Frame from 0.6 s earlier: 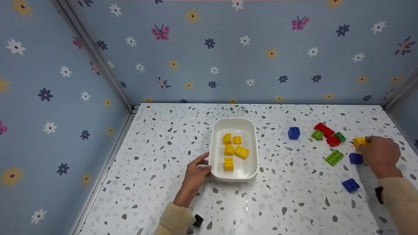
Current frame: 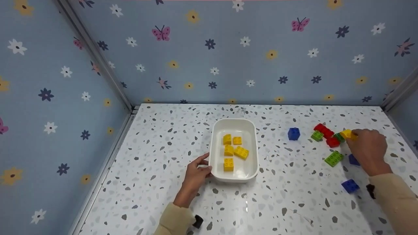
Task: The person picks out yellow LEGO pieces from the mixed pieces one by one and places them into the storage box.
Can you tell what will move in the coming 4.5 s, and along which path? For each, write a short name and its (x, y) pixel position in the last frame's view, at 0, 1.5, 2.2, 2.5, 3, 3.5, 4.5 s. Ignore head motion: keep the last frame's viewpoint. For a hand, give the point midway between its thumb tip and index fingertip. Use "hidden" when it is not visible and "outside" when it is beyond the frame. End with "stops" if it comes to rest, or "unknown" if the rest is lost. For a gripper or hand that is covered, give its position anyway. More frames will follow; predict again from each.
long yellow LEGO brick: (348, 134) (300, 134) (277, 134) (269, 134) (253, 138) (241, 153) (240, 164)
right hand: (346, 132) (297, 133) (273, 133) (265, 133) (249, 137) (237, 148) (236, 158)

